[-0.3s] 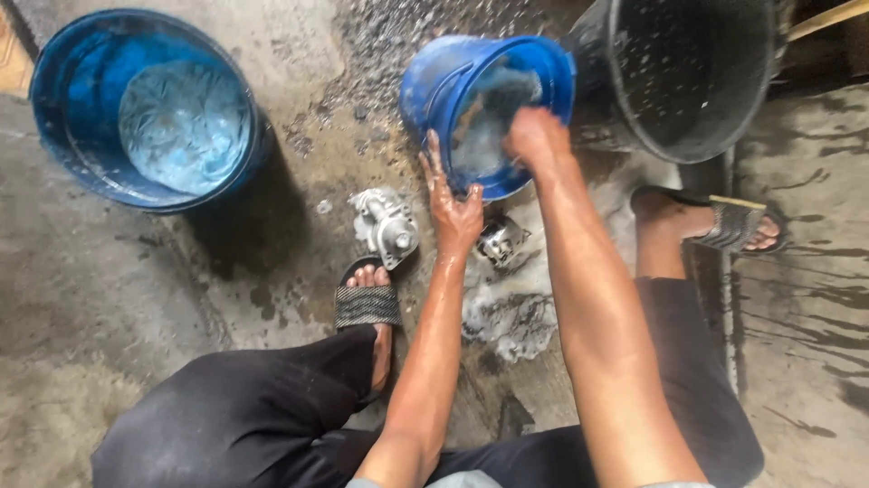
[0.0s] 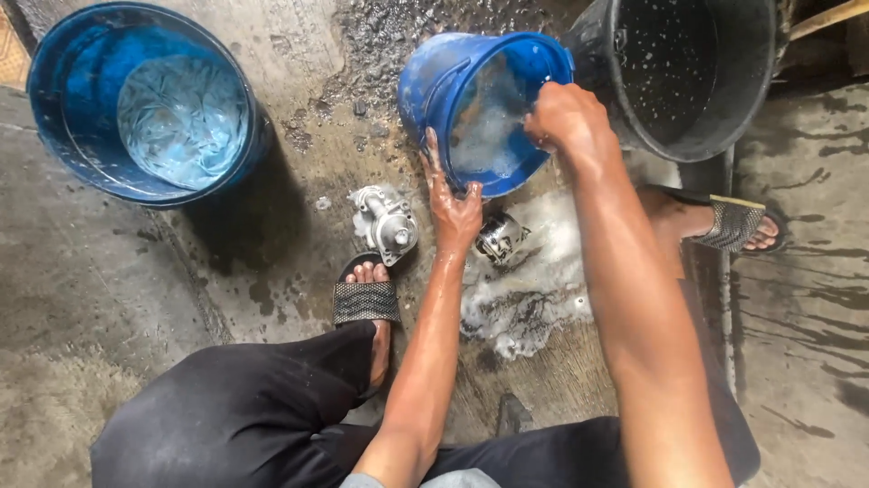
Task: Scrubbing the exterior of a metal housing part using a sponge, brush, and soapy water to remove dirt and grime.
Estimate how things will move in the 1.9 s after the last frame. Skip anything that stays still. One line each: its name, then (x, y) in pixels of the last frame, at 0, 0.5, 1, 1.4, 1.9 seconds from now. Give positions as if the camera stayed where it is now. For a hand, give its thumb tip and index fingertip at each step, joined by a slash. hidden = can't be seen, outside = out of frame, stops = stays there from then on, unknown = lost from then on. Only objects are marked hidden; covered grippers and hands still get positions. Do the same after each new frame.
small blue bucket: (485, 113) (484, 99) (462, 120) stops
wooden-handled scrub brush: hidden (502, 143) (548, 360) (538, 335) (498, 295)
dark cylindrical metal housing: (501, 239) (501, 239) (525, 242) (521, 265) (522, 256)
left hand: (470, 184)/(435, 136) (460, 158)/(411, 125) (520, 258)/(491, 206) (527, 233)/(503, 225) (531, 255)/(517, 221)
right hand: (544, 133)/(547, 137) (530, 147)/(534, 163) (562, 347)/(543, 343) (548, 378)/(535, 375) (501, 311)/(487, 306)

